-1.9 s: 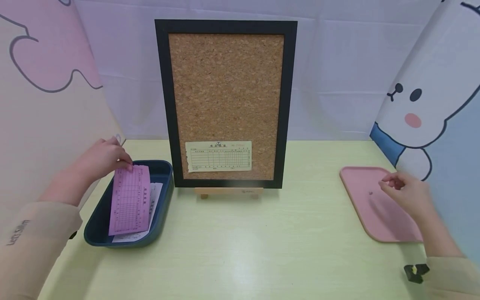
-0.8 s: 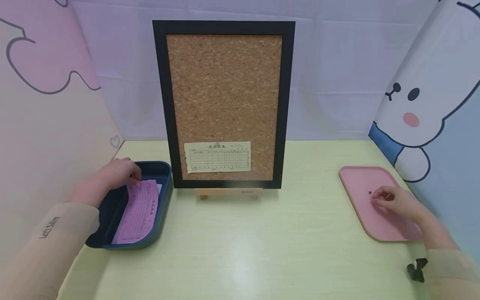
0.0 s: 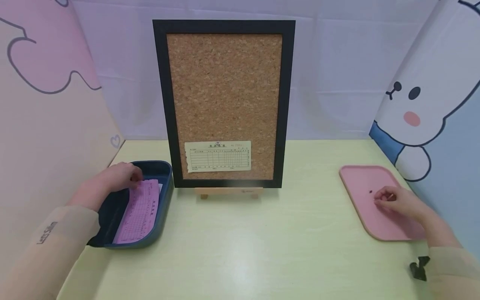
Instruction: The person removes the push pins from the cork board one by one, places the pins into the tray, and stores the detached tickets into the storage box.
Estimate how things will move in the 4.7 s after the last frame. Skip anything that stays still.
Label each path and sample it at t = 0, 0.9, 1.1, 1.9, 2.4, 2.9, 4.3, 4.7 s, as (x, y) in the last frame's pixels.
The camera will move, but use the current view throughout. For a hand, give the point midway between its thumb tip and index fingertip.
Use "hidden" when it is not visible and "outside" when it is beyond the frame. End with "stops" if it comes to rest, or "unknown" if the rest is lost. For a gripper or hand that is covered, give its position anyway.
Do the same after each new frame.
left hand: (140, 184) (151, 156) (154, 154) (168, 146) (179, 147) (186, 149) (191, 151) (189, 154)
right hand: (373, 201) (376, 184) (374, 180) (343, 168) (309, 160) (272, 157) (221, 145) (218, 145)

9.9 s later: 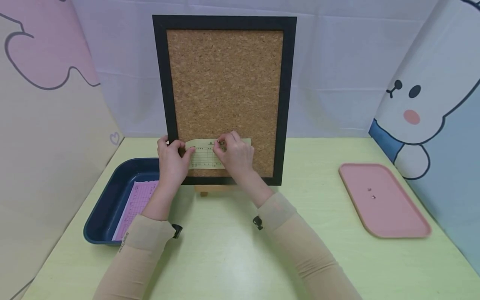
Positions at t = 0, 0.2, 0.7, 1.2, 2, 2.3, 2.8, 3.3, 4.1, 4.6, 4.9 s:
yellow paper ticket: (216, 154) (216, 154) (215, 154) (214, 155) (206, 152) (204, 152) (196, 153) (183, 159) (159, 166) (146, 174) (138, 178)
small metal push pin: (217, 141) (217, 141) (218, 143) (230, 142) (257, 137) (269, 136) (297, 136) (326, 139) (368, 148) (389, 153) (390, 160)
left hand: (189, 149) (189, 149) (188, 149) (185, 150) (175, 147) (174, 148) (165, 146) (153, 144) (135, 141) (132, 146) (129, 148)
right hand: (218, 142) (217, 142) (219, 145) (230, 143) (259, 137) (272, 136) (301, 134) (330, 138) (373, 148) (393, 154) (393, 162)

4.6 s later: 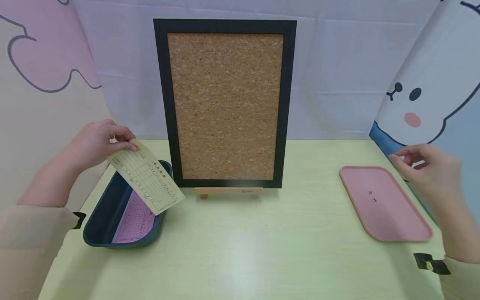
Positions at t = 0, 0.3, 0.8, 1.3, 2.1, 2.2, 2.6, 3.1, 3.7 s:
yellow paper ticket: (146, 176) (138, 180) (131, 189) (136, 202) (141, 207) stops
small metal push pin: (390, 156) (391, 163) (387, 174) (378, 186) (372, 195) (372, 195) (368, 197) stops
left hand: (133, 148) (130, 150) (131, 161) (140, 174) (146, 181) (146, 182) (146, 183) (149, 182) (151, 166)
right hand: (394, 157) (394, 165) (389, 176) (378, 186) (372, 195) (371, 195) (367, 197) (369, 197) (377, 184)

